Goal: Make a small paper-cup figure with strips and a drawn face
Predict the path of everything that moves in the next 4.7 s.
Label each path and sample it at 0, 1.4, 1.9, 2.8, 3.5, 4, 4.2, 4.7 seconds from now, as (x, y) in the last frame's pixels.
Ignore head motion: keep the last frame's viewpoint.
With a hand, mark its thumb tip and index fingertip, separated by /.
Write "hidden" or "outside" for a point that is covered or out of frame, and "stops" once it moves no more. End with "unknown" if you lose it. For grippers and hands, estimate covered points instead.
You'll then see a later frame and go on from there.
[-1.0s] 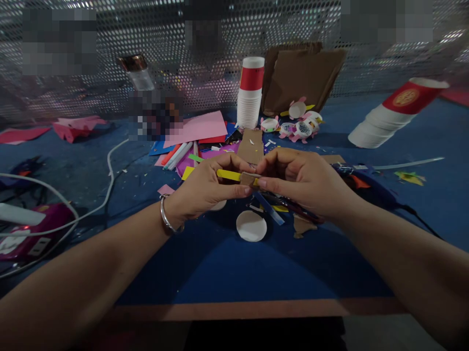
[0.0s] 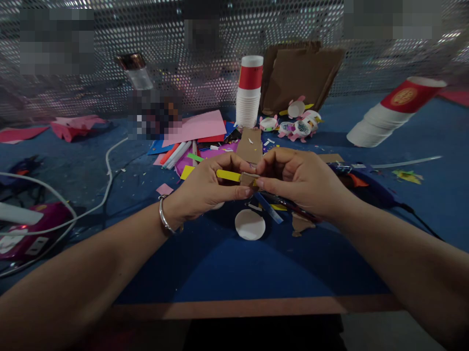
yellow paper strip with cardboard tab: (248, 179) (249, 172) (251, 167) (250, 165) (261, 156) (261, 155) (262, 155) (250, 169)
white paper cup base: (250, 225) (250, 225) (250, 225) (250, 225) (250, 225) (250, 222) (248, 203) (241, 176)
left hand: (260, 199)/(249, 174) (258, 166)/(241, 173) (256, 161)/(242, 173) (257, 165)/(241, 172) (258, 202)/(245, 192) (263, 240)/(242, 211) (265, 220)/(249, 195) (254, 198)/(249, 163)
right hand: (250, 185)/(257, 177) (255, 181)/(258, 178) (261, 171)/(265, 177) (255, 175)/(257, 164) (264, 166)/(268, 159) (265, 167)/(268, 157) (264, 166)/(268, 158) (258, 180)/(253, 166)

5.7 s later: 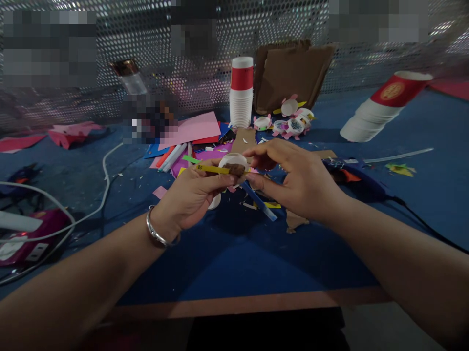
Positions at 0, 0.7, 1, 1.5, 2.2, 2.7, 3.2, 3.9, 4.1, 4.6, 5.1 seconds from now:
yellow paper strip with cardboard tab: (234, 171) (220, 158) (192, 140) (197, 145) (203, 150) (212, 159) (224, 168) (222, 173) (222, 174) (224, 177) (224, 179)
white paper cup base: (233, 164) (218, 156) (189, 138) (195, 144) (200, 150) (213, 161) (227, 174) (226, 180) (226, 178) (229, 180) (230, 176)
white paper cup base: (214, 201) (214, 201) (214, 201) (212, 209) (231, 205) (235, 196) (244, 173) (241, 176) stops
left hand: (246, 176)/(241, 166) (229, 161)/(226, 154) (199, 144)/(192, 140) (208, 148)/(199, 144) (212, 152)/(205, 147) unknown
right hand: (250, 176)/(242, 163) (251, 164)/(252, 154) (227, 200)/(222, 196) (224, 213)/(222, 219) (226, 205)/(230, 191) (233, 203)/(226, 182) (248, 182)/(237, 163) (248, 186)/(233, 168) (248, 186)/(234, 170) (247, 189)/(231, 173) (249, 188)/(232, 174)

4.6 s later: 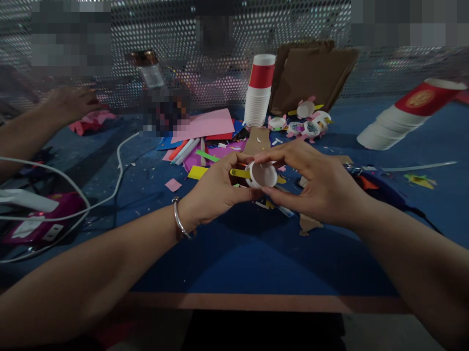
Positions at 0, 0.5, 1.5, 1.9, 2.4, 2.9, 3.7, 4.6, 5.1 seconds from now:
yellow paper strip with cardboard tab: (243, 174) (243, 174) (241, 179) hidden hidden hidden (242, 160) (245, 151) (244, 154)
white paper cup base: (250, 175) (253, 172) (254, 166) (256, 167) (254, 161) (253, 176) (258, 171) (254, 162) (251, 165)
white paper cup base: (264, 174) (267, 175) (265, 174) (266, 174) (264, 171) (256, 165) (261, 162) (260, 156) (257, 159)
left hand: (270, 196)/(258, 167) (268, 194)/(262, 166) (270, 187)/(257, 162) (274, 185)/(257, 165) (269, 179)/(254, 158) (257, 171)/(257, 163) (269, 174)/(271, 166) (276, 165)/(268, 159) (280, 176)/(261, 160)
right hand: (266, 186)/(252, 169) (268, 186)/(253, 171) (277, 165)/(267, 166) (279, 164)/(269, 169) (271, 166)/(270, 165) (264, 176)/(261, 162) (269, 171)/(271, 174) (272, 169)/(268, 175) (270, 179)/(261, 178)

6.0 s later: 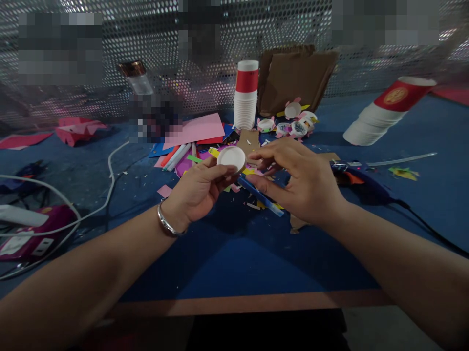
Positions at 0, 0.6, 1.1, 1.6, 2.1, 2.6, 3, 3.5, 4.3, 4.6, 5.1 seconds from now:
yellow paper strip with cardboard tab: (216, 153) (212, 150) (214, 156) (231, 167) (235, 155) (240, 152) (239, 153) (249, 170) (250, 171) (257, 184) (245, 154)
white paper cup base: hidden hidden (225, 156) (245, 163) (250, 170) (255, 170) (253, 171) (239, 157) (239, 159) (247, 166) (254, 167)
white paper cup base: (231, 160) (231, 158) (235, 162) (244, 173) (246, 175) (248, 178) (246, 177) (233, 164) (233, 165) (241, 172) (247, 172)
left hand: (236, 167)/(229, 160) (241, 160)/(231, 152) (246, 161)/(232, 154) (255, 177)/(246, 169) (252, 164)/(246, 165) (249, 156)/(254, 167) (245, 158)/(251, 164) (230, 142)/(239, 153) (229, 142)/(241, 154) (242, 146)/(245, 159) (256, 159)/(247, 164)
right hand: (250, 177)/(247, 164) (249, 177)/(248, 159) (248, 178)/(250, 158) (254, 173)/(251, 170) (246, 165)/(250, 170) (249, 163)/(256, 174) (252, 166)/(256, 176) (253, 155)/(261, 179) (250, 152)/(259, 175) (243, 167)/(253, 170) (243, 171)/(251, 170)

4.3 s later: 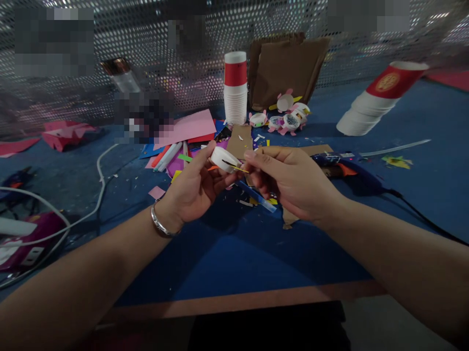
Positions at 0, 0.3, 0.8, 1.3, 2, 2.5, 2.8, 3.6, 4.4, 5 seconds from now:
yellow paper strip with cardboard tab: (238, 169) (246, 182) (231, 151) (233, 146) (235, 146) (248, 181) (247, 180) (237, 168) (240, 170) (240, 173)
white paper cup base: (227, 157) (235, 163) (241, 165) (243, 160) (242, 164) (242, 165) (241, 167) (232, 158) (236, 158) (237, 162)
white paper cup base: (222, 163) (229, 170) (234, 170) (233, 161) (234, 163) (236, 170) (235, 171) (227, 164) (230, 162) (231, 163)
left hand: (216, 139)/(229, 152) (229, 143)/(233, 157) (242, 157)/(234, 161) (246, 170)/(232, 155) (243, 159)/(239, 160) (233, 148)/(244, 159) (231, 151)/(240, 161) (224, 143)/(234, 154) (237, 157)/(237, 162) (238, 164)/(241, 169)
right hand: (235, 149)/(247, 172) (228, 165)/(242, 167) (229, 170)/(240, 167) (233, 176)/(241, 161) (232, 169)/(245, 169) (236, 164)/(244, 172) (232, 166)/(245, 175) (240, 174)/(245, 178) (242, 179)/(251, 183) (245, 183)/(251, 186)

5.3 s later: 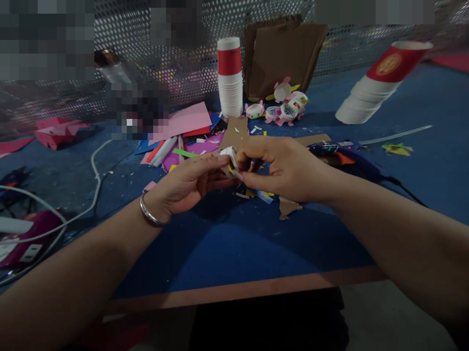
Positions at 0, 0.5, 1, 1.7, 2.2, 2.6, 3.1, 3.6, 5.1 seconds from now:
yellow paper strip with cardboard tab: (231, 168) (228, 173) (227, 134) (231, 151) (223, 142) (224, 142) (228, 138) (232, 142) (245, 176)
white paper cup base: (232, 156) (229, 161) (232, 158) (238, 164) (230, 151) (233, 154) (235, 153) (237, 156) (235, 157)
white paper cup base: (225, 156) (221, 162) (220, 158) (228, 166) (221, 156) (223, 158) (228, 154) (230, 154) (227, 164)
left hand: (232, 158)/(238, 158) (230, 161)/(231, 156) (233, 175)/(223, 142) (238, 190)/(226, 158) (238, 178)/(220, 147) (243, 179)/(221, 148) (240, 168)/(232, 146) (241, 159)/(240, 155) (232, 167)/(236, 143)
right hand: (243, 175)/(245, 178) (239, 177)/(240, 180) (243, 156)/(245, 150) (248, 155)/(246, 153) (229, 165)/(229, 142) (227, 169)/(230, 143) (227, 165)/(238, 150) (224, 154)/(242, 159) (226, 157)/(240, 157)

